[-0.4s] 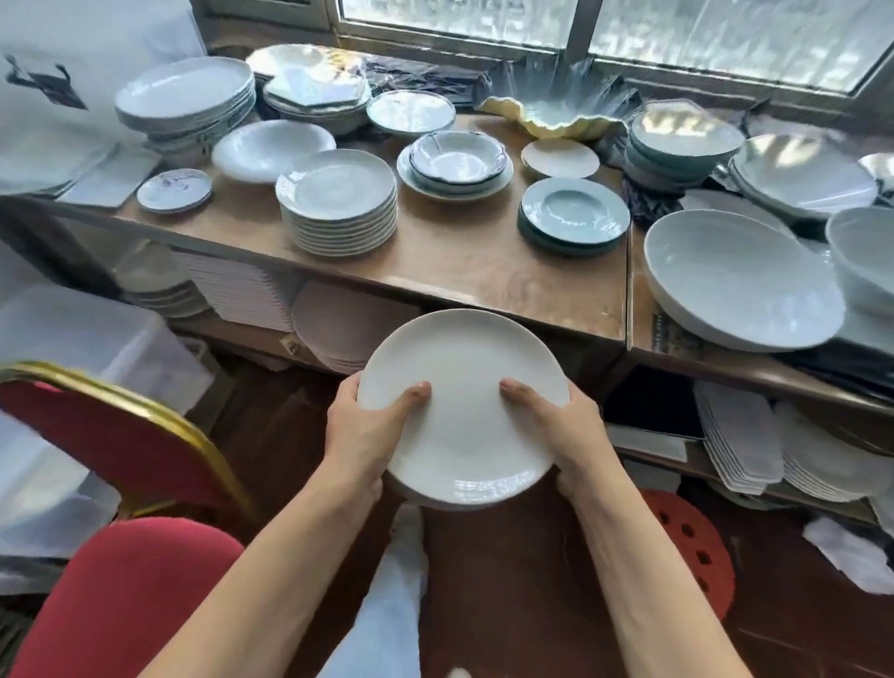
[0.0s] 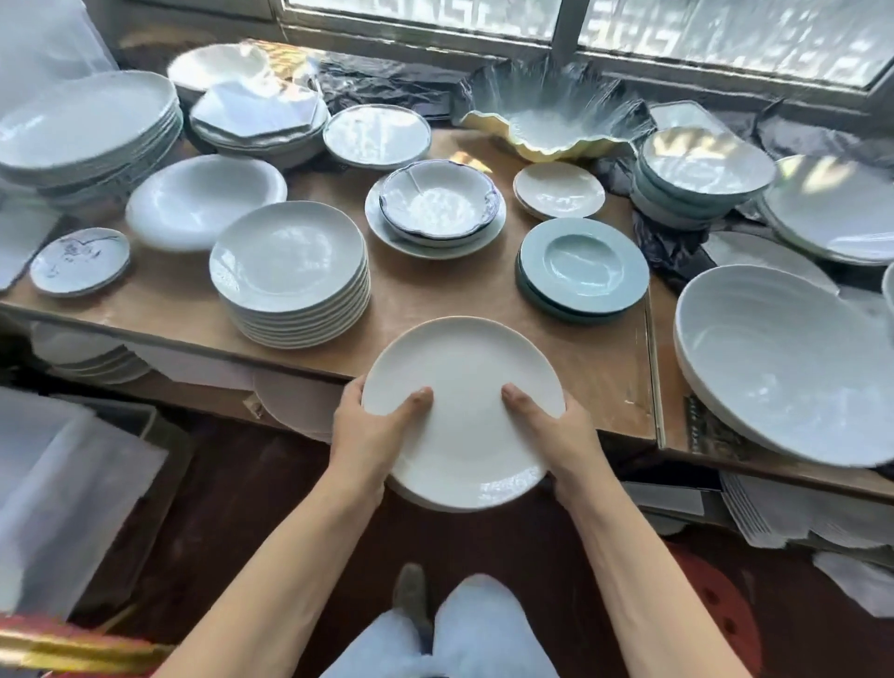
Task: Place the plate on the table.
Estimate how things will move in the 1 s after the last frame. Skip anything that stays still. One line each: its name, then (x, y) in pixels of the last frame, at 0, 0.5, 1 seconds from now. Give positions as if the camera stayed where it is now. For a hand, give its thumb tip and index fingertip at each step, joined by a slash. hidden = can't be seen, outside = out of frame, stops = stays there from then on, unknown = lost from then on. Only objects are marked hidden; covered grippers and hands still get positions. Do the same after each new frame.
stack of round white plates: (462, 412) (464, 311) (459, 304)
left hand: (427, 384)/(387, 367) (436, 292)/(409, 287) (436, 283)/(407, 285)
right hand: (506, 383)/(514, 378) (491, 294)/(502, 294) (486, 287)/(494, 286)

